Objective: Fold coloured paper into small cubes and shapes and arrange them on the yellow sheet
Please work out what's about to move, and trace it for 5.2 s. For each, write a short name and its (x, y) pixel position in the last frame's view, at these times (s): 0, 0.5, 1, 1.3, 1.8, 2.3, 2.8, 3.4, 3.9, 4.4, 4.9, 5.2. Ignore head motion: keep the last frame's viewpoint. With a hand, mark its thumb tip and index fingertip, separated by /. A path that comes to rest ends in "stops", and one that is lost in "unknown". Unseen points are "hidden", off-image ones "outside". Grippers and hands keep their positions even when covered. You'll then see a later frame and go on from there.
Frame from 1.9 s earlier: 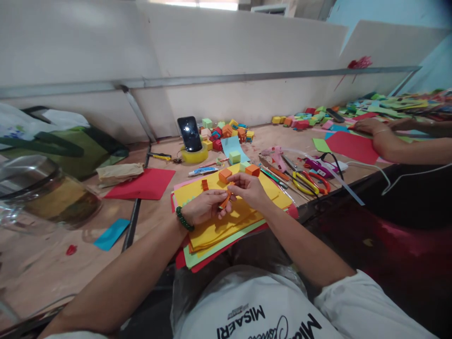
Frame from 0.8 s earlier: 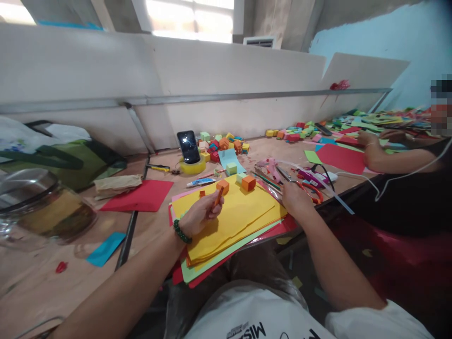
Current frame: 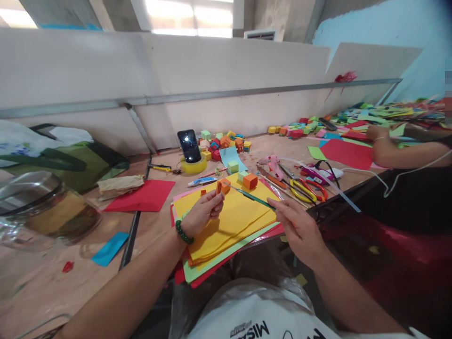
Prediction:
orange paper strip: (219, 188) (220, 189) (221, 194) (233, 203) (237, 203) (220, 193) (238, 204) (241, 213) (239, 206) (244, 210) (228, 201) (229, 195)
green craft knife: (257, 200) (256, 200) (254, 209) (245, 217) (246, 210) (244, 222) (259, 205) (258, 212) (267, 207) (260, 211) (249, 211) (252, 209)
left hand: (227, 194)/(220, 201) (228, 195)/(222, 202) (232, 199)/(223, 205) (240, 211)/(232, 215) (236, 204)/(231, 218) (223, 194)/(224, 205) (229, 209)/(231, 211) (230, 213)/(234, 218) (238, 210)/(240, 202) (239, 219)/(243, 209) (230, 206)/(230, 214) (226, 200)/(229, 208)
right hand: (277, 213)/(263, 201) (283, 213)/(270, 195) (265, 221)/(254, 210) (242, 223)/(237, 222) (247, 215)/(244, 222) (251, 227)/(254, 234) (241, 210)/(241, 202) (243, 213)/(248, 215) (254, 208)/(254, 207) (252, 210)/(250, 214) (252, 217)/(251, 228) (258, 218)/(247, 208)

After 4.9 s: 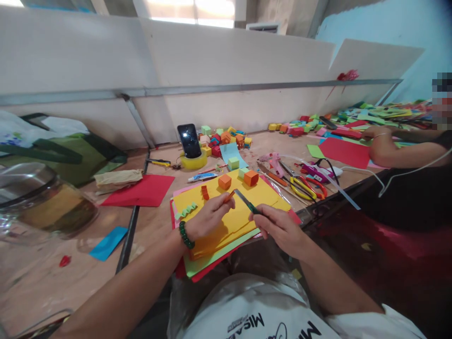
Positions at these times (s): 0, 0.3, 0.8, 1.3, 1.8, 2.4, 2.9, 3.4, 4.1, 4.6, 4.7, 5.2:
orange paper strip: (229, 197) (230, 191) (231, 193) (239, 201) (244, 206) (229, 182) (224, 187) (230, 185) (228, 194) (221, 199) stops
green craft knife: (251, 207) (254, 205) (253, 205) (247, 205) (254, 211) (321, 195) (272, 185) (282, 191) stops
left hand: (232, 203)/(231, 210) (227, 196)/(230, 204) (230, 198)/(224, 207) (239, 203)/(233, 217) (242, 209)/(229, 220) (223, 186)/(223, 200) (227, 191)/(228, 197) (217, 182)/(219, 190) (216, 184)/(216, 197) (225, 195)/(223, 203) (226, 198)/(224, 203) (227, 203)/(227, 204)
right hand: (254, 214)/(252, 224) (259, 214)/(249, 204) (258, 211)/(250, 205) (249, 212)/(247, 221) (258, 219)/(258, 231) (324, 198)/(312, 200) (270, 183)/(266, 179) (240, 181)/(242, 185) (231, 205)/(228, 211) (226, 207)/(219, 210) (226, 206)/(219, 208) (227, 204)/(225, 205)

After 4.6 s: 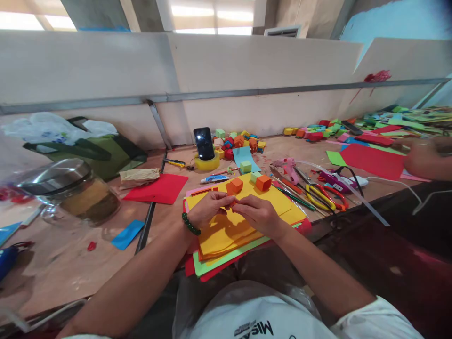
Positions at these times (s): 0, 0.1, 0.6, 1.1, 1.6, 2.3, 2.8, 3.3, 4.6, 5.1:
orange paper strip: (233, 202) (234, 202) (235, 200) (238, 197) (240, 196) (240, 198) (243, 197) (240, 198) stops
left hand: (238, 198)/(235, 205) (239, 200)/(237, 205) (239, 205)/(239, 207) (239, 203)/(239, 202) (240, 202)/(240, 201) (242, 200)/(239, 203) (244, 197)/(242, 202) (243, 199)/(239, 201) (241, 205)/(241, 186) (242, 202)/(236, 215)
right hand: (238, 210)/(231, 212) (238, 209)/(231, 210) (239, 206)/(238, 208) (238, 201)/(245, 209) (238, 201)/(244, 205) (238, 205)/(242, 209) (237, 205)/(244, 211) (238, 203)/(240, 203) (238, 201)/(242, 206) (240, 200)/(244, 205)

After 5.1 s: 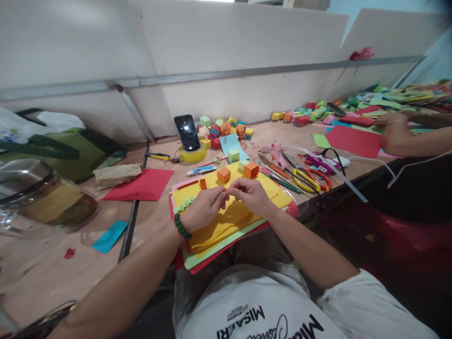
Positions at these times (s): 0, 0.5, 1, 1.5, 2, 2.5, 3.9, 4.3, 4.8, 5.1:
left hand: (228, 192)/(223, 206) (229, 195)/(224, 208) (229, 197)/(223, 209) (231, 199)/(222, 211) (229, 191)/(229, 188) (229, 193)/(231, 195) (231, 193)/(230, 201) (232, 193)/(229, 200) (229, 191)/(226, 195) (223, 183)/(221, 193)
right hand: (226, 190)/(230, 195) (228, 192)/(231, 196) (227, 193)/(231, 201) (224, 199)/(230, 205) (229, 187)/(230, 195) (230, 188)/(223, 188) (230, 190)/(222, 191) (229, 192)/(224, 195) (228, 193)/(221, 194) (226, 200)/(218, 192)

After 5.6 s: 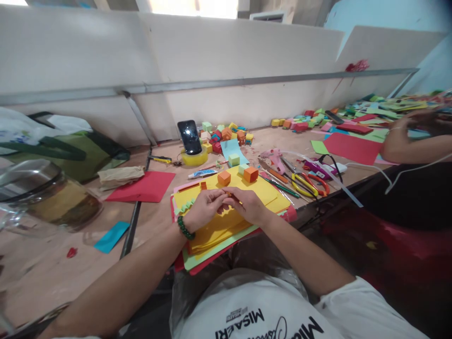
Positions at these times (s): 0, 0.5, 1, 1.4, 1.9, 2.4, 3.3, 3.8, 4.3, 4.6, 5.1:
left hand: (233, 196)/(227, 206) (229, 194)/(226, 200) (226, 194)/(216, 202) (229, 195)/(225, 196) (227, 198)/(226, 197) (226, 203)/(225, 201) (226, 197)/(223, 206) (225, 197)/(223, 207) (228, 198)/(225, 206) (224, 198)/(221, 203) (228, 193)/(221, 204)
right hand: (225, 200)/(220, 191) (227, 194)/(224, 194) (224, 199)/(223, 197) (228, 193)/(229, 195) (230, 192)/(230, 198) (225, 201)/(225, 198) (228, 193)/(226, 193) (229, 193)/(225, 195) (227, 198)/(223, 203) (227, 198)/(219, 199) (227, 192)/(226, 189)

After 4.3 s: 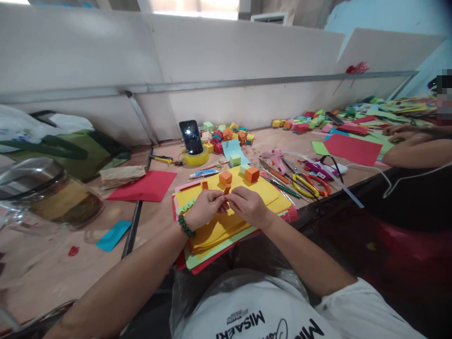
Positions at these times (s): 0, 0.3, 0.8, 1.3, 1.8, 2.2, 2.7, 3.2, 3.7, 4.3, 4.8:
left hand: (230, 198)/(227, 206) (226, 197)/(223, 203) (230, 193)/(223, 204) (234, 197)/(229, 209) (229, 189)/(229, 189) (230, 198)/(229, 199) (229, 197)/(228, 197) (227, 195)/(225, 196) (234, 198)/(233, 193) (231, 192)/(230, 198) (186, 169)/(188, 170)
right hand: (229, 198)/(225, 202) (229, 198)/(221, 199) (229, 192)/(228, 189) (230, 193)/(231, 193) (232, 192)/(230, 196) (231, 195)/(229, 196) (235, 193)/(234, 197) (231, 195)/(229, 196) (236, 191)/(231, 194) (233, 192)/(230, 192) (232, 193)/(230, 197)

